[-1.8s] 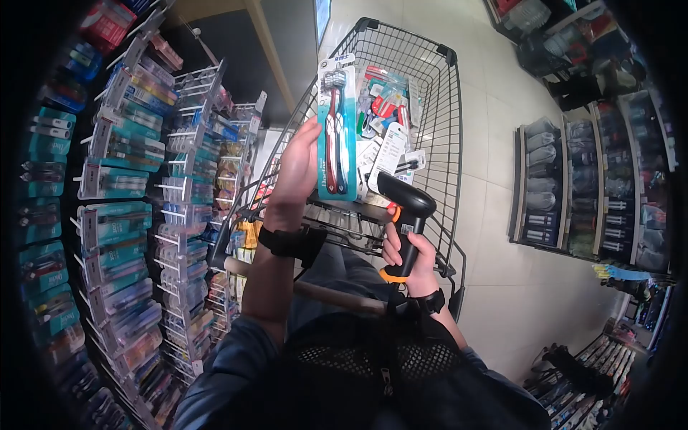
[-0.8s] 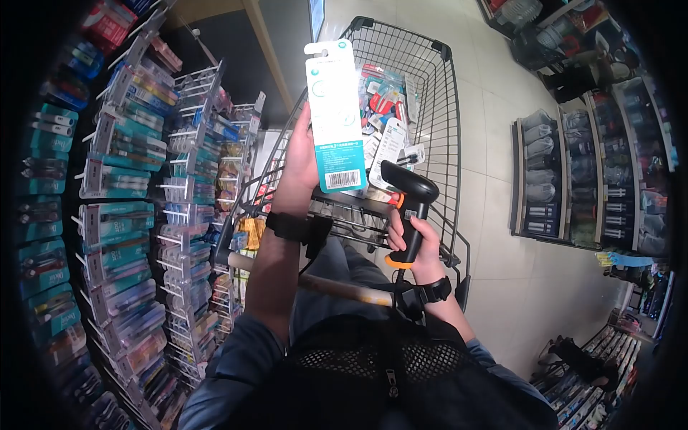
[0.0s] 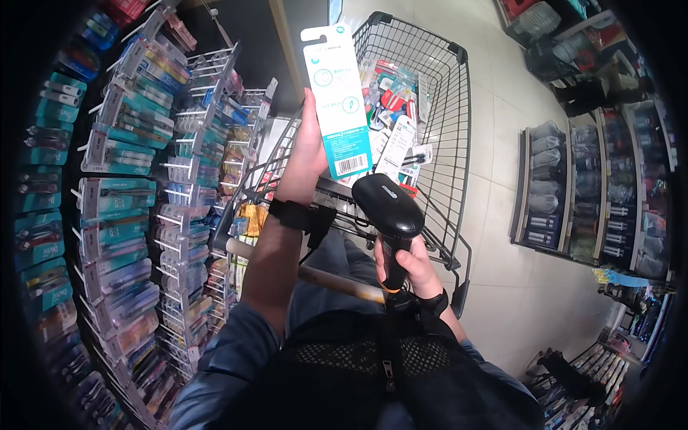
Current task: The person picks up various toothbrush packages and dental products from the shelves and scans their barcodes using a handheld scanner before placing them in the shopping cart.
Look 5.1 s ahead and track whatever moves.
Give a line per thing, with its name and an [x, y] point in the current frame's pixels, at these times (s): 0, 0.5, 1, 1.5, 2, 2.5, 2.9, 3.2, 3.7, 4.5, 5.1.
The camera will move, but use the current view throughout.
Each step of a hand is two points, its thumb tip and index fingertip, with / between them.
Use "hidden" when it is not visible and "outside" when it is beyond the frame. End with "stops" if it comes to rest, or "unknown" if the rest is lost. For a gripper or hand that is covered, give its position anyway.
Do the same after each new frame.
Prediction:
teal and white toothbrush pack: [338, 103] [336, 102] [337, 103] [337, 104] [337, 103] [338, 110] [345, 125] [342, 131] [329, 137] [343, 123] [343, 123]
black handheld barcode scanner: [391, 226] [390, 225] [391, 222] [391, 221] [392, 221] [403, 207] [405, 207] [406, 207] [412, 208] [413, 209] [413, 185]
wire shopping cart: [382, 148] [382, 148] [382, 148] [382, 148] [382, 148] [382, 148] [382, 148] [382, 148] [382, 148] [382, 148] [381, 130]
left hand: [303, 88]/[348, 80] [305, 87]/[350, 81] [306, 85]/[349, 77] [311, 86]/[352, 78] [310, 85]/[351, 78] [320, 90]/[350, 84] [345, 126]/[359, 110] [349, 132]/[363, 119] [344, 140]/[352, 133] [292, 246]/[292, 238] [305, 238]/[298, 233]
right hand: [399, 252]/[380, 226] [392, 254]/[375, 228] [389, 249]/[378, 231] [387, 250]/[377, 230] [388, 256]/[381, 233] [403, 215]/[395, 205] [407, 208]/[393, 203] [406, 208]/[394, 204] [412, 207]/[401, 208] [419, 204]/[401, 205] [420, 184]/[400, 184]

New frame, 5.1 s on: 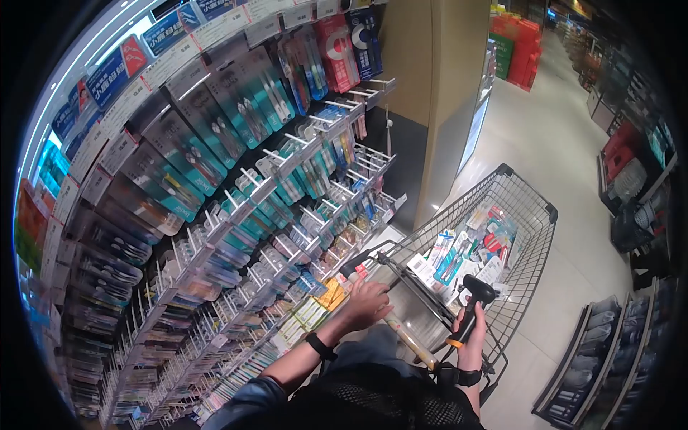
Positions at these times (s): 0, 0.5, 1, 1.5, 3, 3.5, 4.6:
red twin toothbrush pack: [338, 53] [338, 53] [338, 53] [329, 56] [373, 70] [506, 185] [512, 200]
black handheld barcode scanner: [475, 303] [492, 266] [507, 246] [511, 238] stops
wire shopping cart: [469, 264] [478, 240] [496, 223] stops
left hand: [388, 310]/[385, 305] [413, 278]/[409, 272] [392, 143]/[397, 139] [324, 58]/[301, 52] [366, 52]/[372, 59] [504, 161]/[509, 168] [506, 182]/[510, 186]
right hand: [479, 303]/[467, 300] [497, 268]/[483, 264] [513, 249]/[500, 244] [517, 240]/[503, 236] [520, 245]/[505, 239] [524, 243]/[513, 238] [518, 239]/[507, 240]

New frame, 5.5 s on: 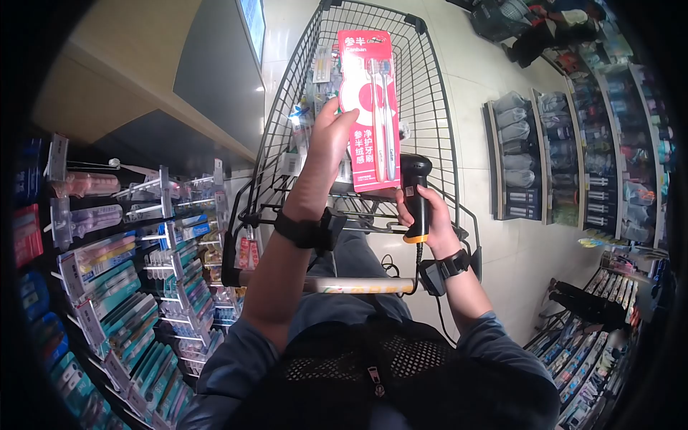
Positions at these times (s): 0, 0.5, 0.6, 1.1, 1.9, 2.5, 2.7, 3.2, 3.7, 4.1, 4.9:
red twin toothbrush pack: [370, 109] [364, 108] [364, 107] [360, 107] [356, 103] [338, 123] [350, 119] [349, 111] [351, 112] [356, 117] [359, 117]
left hand: [357, 108]/[359, 98] [348, 104]/[353, 98] [346, 104]/[350, 95] [343, 104]/[348, 98] [341, 102]/[344, 94] [315, 84]/[350, 103] [318, 82]/[366, 88] [315, 81]/[363, 76] [331, 91]/[371, 84] [329, 86]/[375, 89] [333, 89]/[372, 92]

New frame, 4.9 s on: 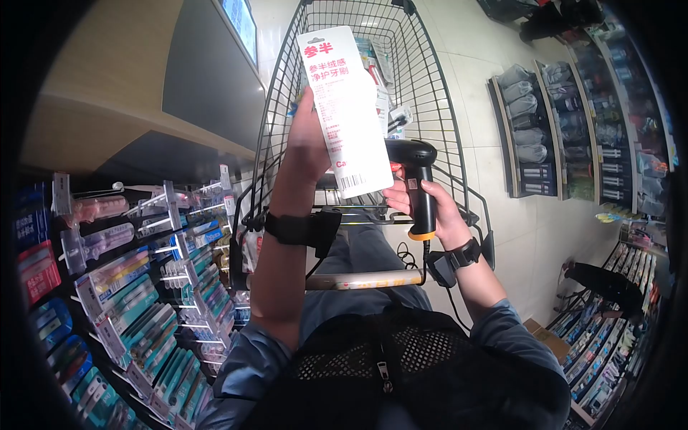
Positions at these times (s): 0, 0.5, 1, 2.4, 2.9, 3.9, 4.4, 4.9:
red twin toothbrush pack: [345, 111] [350, 109] [328, 104] [322, 104] [322, 114] [310, 139] [311, 117] [311, 117]
black handheld barcode scanner: [417, 175] [418, 174] [424, 171] [406, 205] [412, 190] [408, 176] [412, 148] [415, 137]
wire shopping cart: [358, 120] [358, 120] [358, 120] [358, 120] [358, 120] [358, 120] [347, 105] [347, 103]
left hand: [314, 86]/[356, 83] [321, 88]/[360, 86] [294, 86]/[328, 76] [298, 88]/[326, 76] [309, 97]/[328, 90] [284, 217]/[281, 223] [290, 243]/[289, 246] [298, 234]/[297, 238]
right hand: [422, 180]/[396, 173] [424, 179]/[398, 171] [435, 186]/[409, 172] [425, 251]/[392, 228] [423, 226]/[391, 199] [422, 186]/[395, 179] [420, 149]/[396, 154] [424, 141]/[403, 145]

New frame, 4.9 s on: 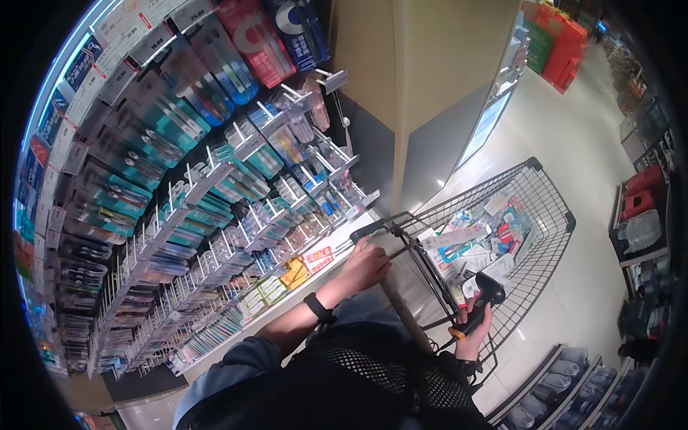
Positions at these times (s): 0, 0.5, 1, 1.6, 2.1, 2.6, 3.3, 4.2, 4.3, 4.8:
pink children's toothbrush pack: [316, 104] [316, 104] [312, 98] [331, 107] [344, 123] [340, 125] [335, 143] [318, 144] [317, 158] [459, 216]
left hand: [386, 265]/[382, 268] [342, 188]/[345, 176] [322, 118]/[315, 109] [323, 99]/[312, 91] [328, 108]/[332, 108] [333, 116]/[337, 120] [317, 133]/[325, 134] [314, 153]/[320, 132] [316, 168]/[327, 146] [458, 192]/[469, 196]

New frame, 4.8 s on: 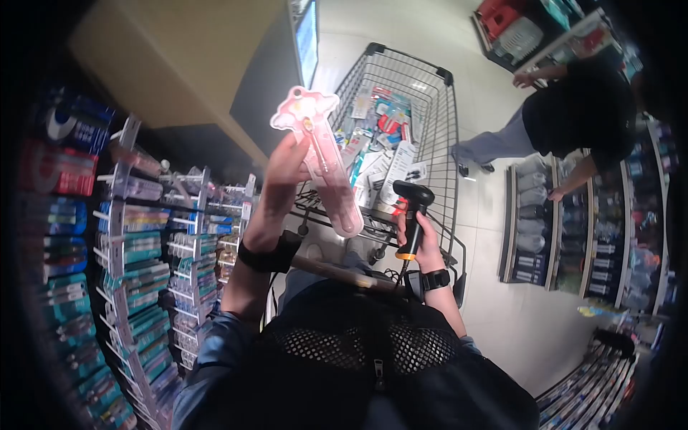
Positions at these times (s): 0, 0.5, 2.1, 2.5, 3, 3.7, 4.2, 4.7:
pink children's toothbrush pack: [323, 159] [365, 168] [356, 168] [356, 167] [357, 166] [336, 170] [341, 174] [345, 167]
left hand: [305, 138]/[320, 131] [354, 151]/[365, 148] [336, 146]/[347, 147] [337, 146]/[347, 147] [338, 146]/[349, 144] [325, 145]/[339, 147] [317, 138]/[354, 148] [328, 132]/[362, 139]

